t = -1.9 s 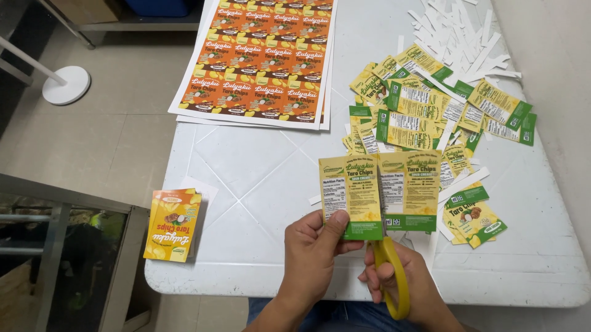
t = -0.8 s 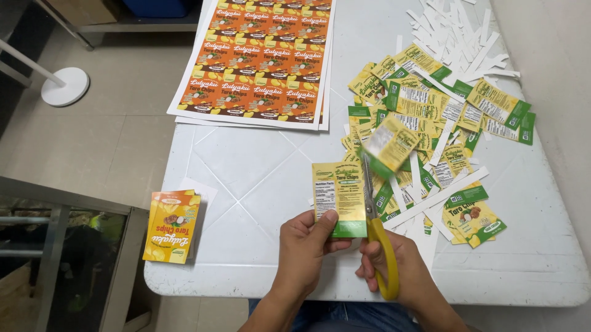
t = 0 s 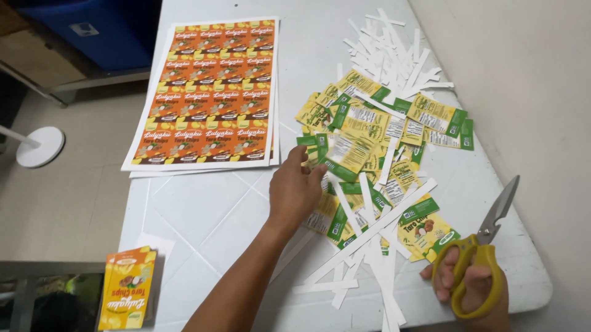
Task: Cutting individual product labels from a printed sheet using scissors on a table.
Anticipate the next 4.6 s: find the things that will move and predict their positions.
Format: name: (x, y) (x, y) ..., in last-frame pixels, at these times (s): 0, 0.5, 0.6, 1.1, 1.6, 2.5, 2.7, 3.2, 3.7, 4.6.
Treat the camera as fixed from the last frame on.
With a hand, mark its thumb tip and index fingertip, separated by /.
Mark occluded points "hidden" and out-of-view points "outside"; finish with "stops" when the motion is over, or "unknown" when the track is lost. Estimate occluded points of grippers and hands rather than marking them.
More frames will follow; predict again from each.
yellow-handled scissors: (480, 247) (495, 234) (487, 230) (491, 202) (464, 194) (477, 188) stops
yellow-green chip label: (349, 156) (367, 148) (367, 148) (367, 148) (367, 148) (396, 124) (353, 164) (412, 141) (427, 137) (396, 152)
yellow-green chip label: (323, 217) (323, 217) (323, 217) (323, 217) (293, 186) (243, 147) (276, 159) hidden hidden hidden
yellow-green chip label: hidden hidden hidden hidden hidden (325, 136) (325, 136) (344, 137) (328, 127) (336, 146)
left hand: (324, 166)/(307, 149) (285, 160)/(283, 154) (281, 163)/(279, 157) (304, 189)/(288, 170) (301, 195)/(296, 168) (253, 165)/(256, 160) (282, 174)/(288, 169) (324, 148)/(309, 140) (317, 137)/(319, 141) (318, 136)/(319, 126)
right hand: (488, 266)/(448, 261) (509, 262)/(458, 254) (500, 258)/(454, 249) (489, 228)/(510, 228) (475, 214)/(492, 220) (400, 133)/(403, 129) (367, 165)/(367, 159) (420, 149)/(425, 142) (432, 140)/(440, 134) (414, 152)/(417, 141)

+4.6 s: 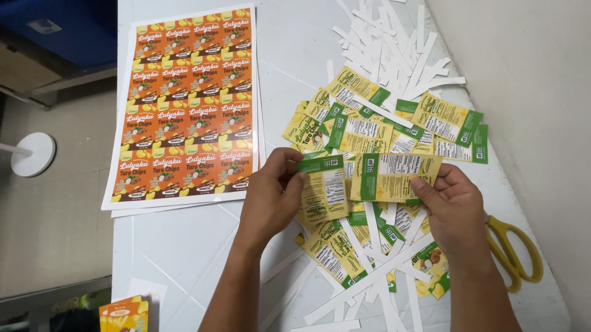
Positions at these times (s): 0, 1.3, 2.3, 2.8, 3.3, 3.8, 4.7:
yellow-green chip label: (395, 177) (358, 214) (359, 235) (439, 171) (397, 183) (448, 166) (436, 168)
yellow-green chip label: (323, 188) (318, 248) hidden hidden hidden hidden hidden
left hand: (302, 175)/(303, 162) (326, 203)/(329, 190) (327, 231)/(343, 214) (352, 193)/(351, 151) (365, 182)/(364, 181) (351, 149)/(326, 128) (360, 160)/(392, 122)
right hand: (415, 183)/(418, 166) (370, 211)/(367, 198) (352, 240)/(358, 200) (436, 171)/(443, 156) (399, 178)/(399, 172) (450, 163)/(456, 159) (439, 164)/(442, 158)

